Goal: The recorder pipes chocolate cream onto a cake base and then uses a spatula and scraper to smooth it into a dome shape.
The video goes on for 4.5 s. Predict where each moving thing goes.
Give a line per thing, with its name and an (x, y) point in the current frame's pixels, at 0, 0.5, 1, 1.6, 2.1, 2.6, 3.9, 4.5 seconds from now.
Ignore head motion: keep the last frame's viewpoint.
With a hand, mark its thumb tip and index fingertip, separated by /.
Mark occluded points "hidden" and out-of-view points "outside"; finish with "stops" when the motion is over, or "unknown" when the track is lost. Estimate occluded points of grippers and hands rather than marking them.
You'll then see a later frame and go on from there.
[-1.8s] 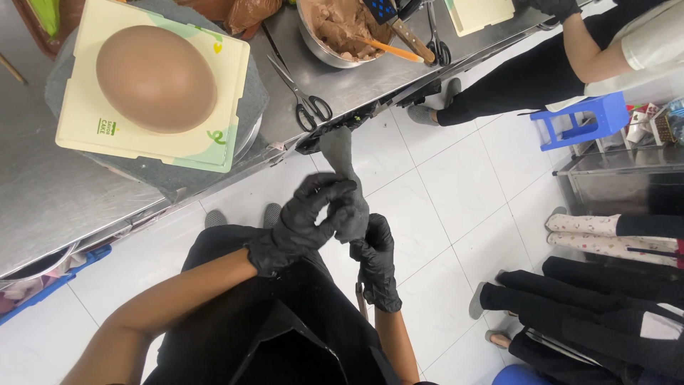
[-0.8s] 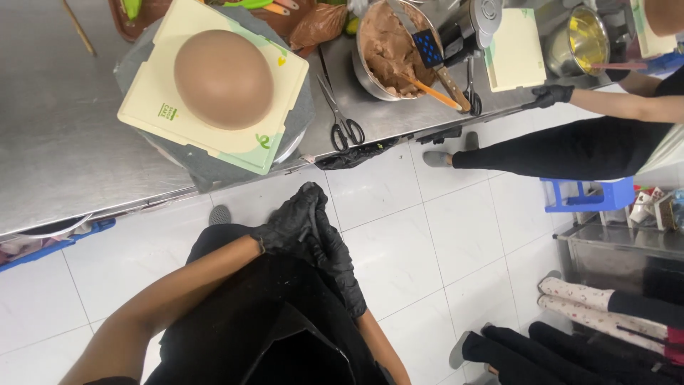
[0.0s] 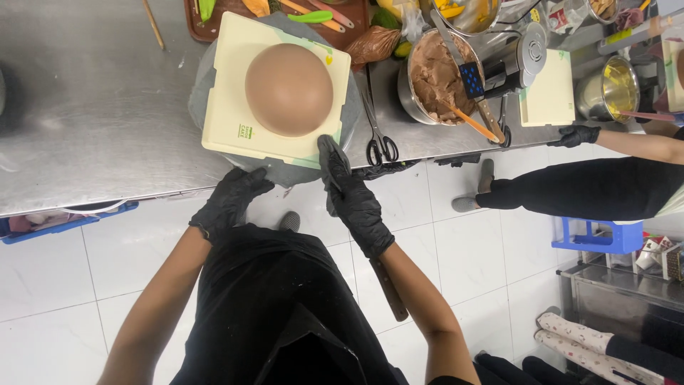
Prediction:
grey wiping cloth: (331, 163) (346, 141) (344, 143) (339, 150) (332, 154) (324, 159) (327, 162) (341, 153)
offset spatula with wooden handle: (376, 262) (391, 238) (393, 237) (388, 243) (382, 248) (376, 253) (378, 251) (393, 241)
left hand: (260, 170)/(262, 173) (271, 169)/(273, 169) (268, 167)/(268, 168) (276, 169)/(277, 167) (282, 173)/(286, 170) (291, 176)/(293, 171) (281, 192)/(285, 179) (281, 171)/(288, 175)
right hand: (334, 187)/(332, 155) (350, 163)/(349, 139) (346, 166)/(350, 152) (344, 176)/(343, 158) (338, 184)/(339, 165) (329, 188)/(326, 159) (330, 189)/(326, 157) (345, 172)/(346, 150)

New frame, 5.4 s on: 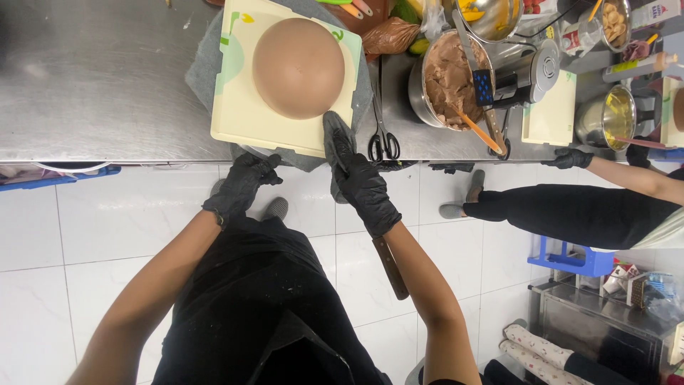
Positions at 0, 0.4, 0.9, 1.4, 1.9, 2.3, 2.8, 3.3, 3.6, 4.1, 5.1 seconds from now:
grey wiping cloth: (337, 143) (320, 150) (287, 161) (300, 174) (344, 159) (342, 161) (341, 159) (338, 178) (336, 183) (333, 197) (322, 185)
offset spatula with wooden handle: (378, 240) (363, 246) (350, 254) (336, 262) (341, 233) (347, 245) (354, 246) (359, 254) (367, 259) (365, 268) (360, 269)
left hand: (275, 158)/(277, 166) (279, 163)/(284, 167) (280, 176)/(283, 170) (266, 169)/(271, 165) (277, 167)/(282, 173) (300, 173)/(303, 166) (308, 173)/(305, 163) (303, 173)/(301, 164) (298, 172)/(299, 163) (288, 170)/(295, 178) (254, 160)/(254, 157)
right hand: (337, 168)/(343, 152) (323, 177)/(323, 150) (296, 186)/(293, 151) (307, 198)/(310, 167) (343, 165)/(363, 141) (338, 173)/(348, 157) (340, 166)/(357, 135) (339, 182)/(351, 153) (341, 183)/(348, 155) (335, 200)/(336, 176) (328, 201)/(336, 168)

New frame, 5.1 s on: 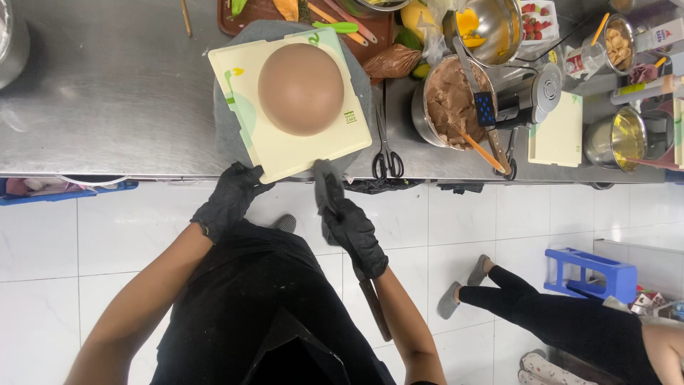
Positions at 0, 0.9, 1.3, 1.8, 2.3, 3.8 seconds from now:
grey wiping cloth: (326, 194) (311, 212) (339, 179) (317, 188) (336, 187) (230, 186)
offset spatula with wooden handle: (362, 278) (370, 276) (358, 274) (347, 276) (355, 272) (284, 258)
left hand: (261, 168)/(262, 165) (255, 158)/(256, 155) (275, 172)/(274, 174) (293, 179)/(296, 178) (242, 168)/(251, 164) (230, 208)/(246, 200)
right hand: (332, 210)/(340, 177) (317, 220)/(319, 199) (330, 202)/(340, 173) (309, 203)/(319, 167) (326, 201)/(339, 169) (219, 205)/(219, 165)

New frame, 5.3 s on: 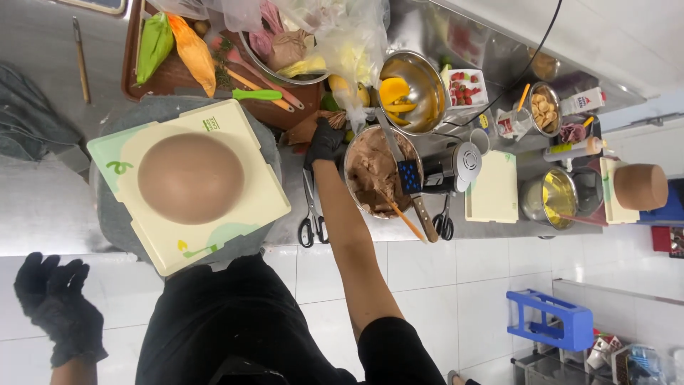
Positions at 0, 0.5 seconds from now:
piping bag of chocolate cream: (311, 128) (370, 214)
left hand: (50, 280)/(40, 265) (31, 330)/(47, 266)
right hand: (323, 117)/(332, 118) (389, 206)/(383, 179)

